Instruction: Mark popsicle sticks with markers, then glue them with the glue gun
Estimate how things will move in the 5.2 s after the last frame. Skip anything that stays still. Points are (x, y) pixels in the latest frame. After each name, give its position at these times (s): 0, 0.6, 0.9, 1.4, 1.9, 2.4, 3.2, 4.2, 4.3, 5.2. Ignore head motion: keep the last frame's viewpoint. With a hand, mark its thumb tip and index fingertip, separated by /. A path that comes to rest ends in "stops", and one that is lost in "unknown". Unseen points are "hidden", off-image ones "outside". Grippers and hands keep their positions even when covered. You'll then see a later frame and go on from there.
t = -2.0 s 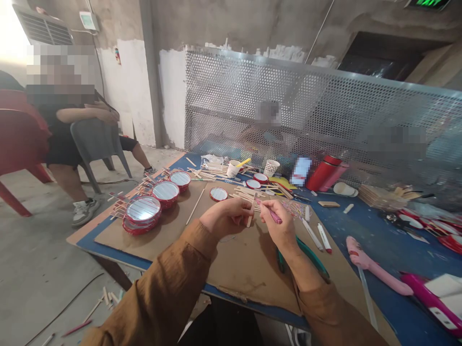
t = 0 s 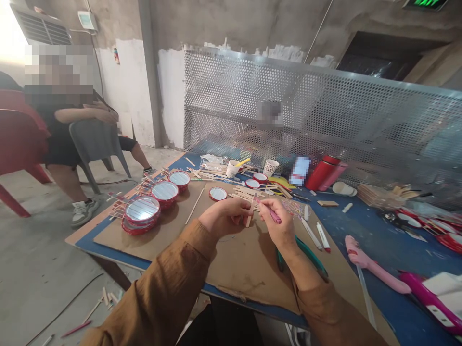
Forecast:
pink marker: (271, 212) (269, 213) (275, 212) (307, 234) (307, 238) stops
white marker: (306, 212) (306, 212) (306, 212) (306, 212) (306, 212) (306, 211) (340, 214) (278, 217) (280, 219) (268, 215)
right hand: (260, 205)/(259, 205) (259, 206)/(258, 207) (262, 205)/(260, 205) (308, 232)/(294, 226) (316, 216)/(309, 217) (313, 216)/(307, 220) (330, 219)/(340, 230) (264, 210)/(268, 216) (264, 211)/(266, 215) (260, 209)/(260, 210)

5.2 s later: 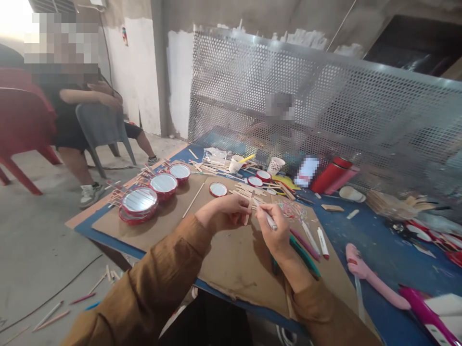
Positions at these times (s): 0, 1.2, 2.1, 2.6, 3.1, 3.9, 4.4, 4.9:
wooden popsicle stick: (249, 210) (249, 209) (248, 208) (248, 208) (239, 209) (244, 207) (247, 206) (248, 206)
white marker: (267, 217) (264, 216) (269, 216) (267, 218) (252, 225) (253, 221) (273, 218) (269, 216)
right hand: (260, 209)/(260, 209) (257, 209)/(257, 209) (260, 209)/(261, 209) (258, 210)/(258, 210) (246, 219)/(243, 219) (246, 221)/(243, 226) (265, 209)/(263, 211) (260, 209)/(259, 211)

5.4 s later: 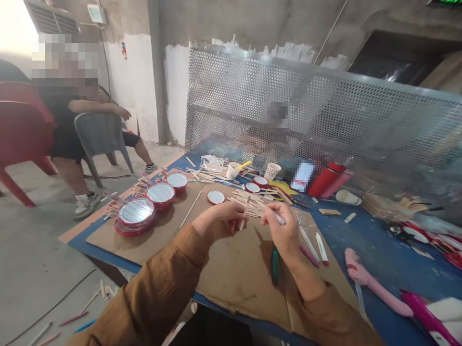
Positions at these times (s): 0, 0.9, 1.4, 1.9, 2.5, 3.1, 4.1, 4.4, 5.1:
white marker: (276, 216) (279, 188) (274, 189) (284, 194) (267, 225) (266, 224) (271, 222) (270, 220) (264, 211)
right hand: (266, 205)/(267, 208) (277, 187)/(275, 191) (273, 188)/(272, 192) (286, 188)/(287, 192) (260, 217)/(258, 218) (258, 215)/(256, 215) (261, 213)/(260, 214) (261, 212)/(262, 213) (267, 209)/(269, 212)

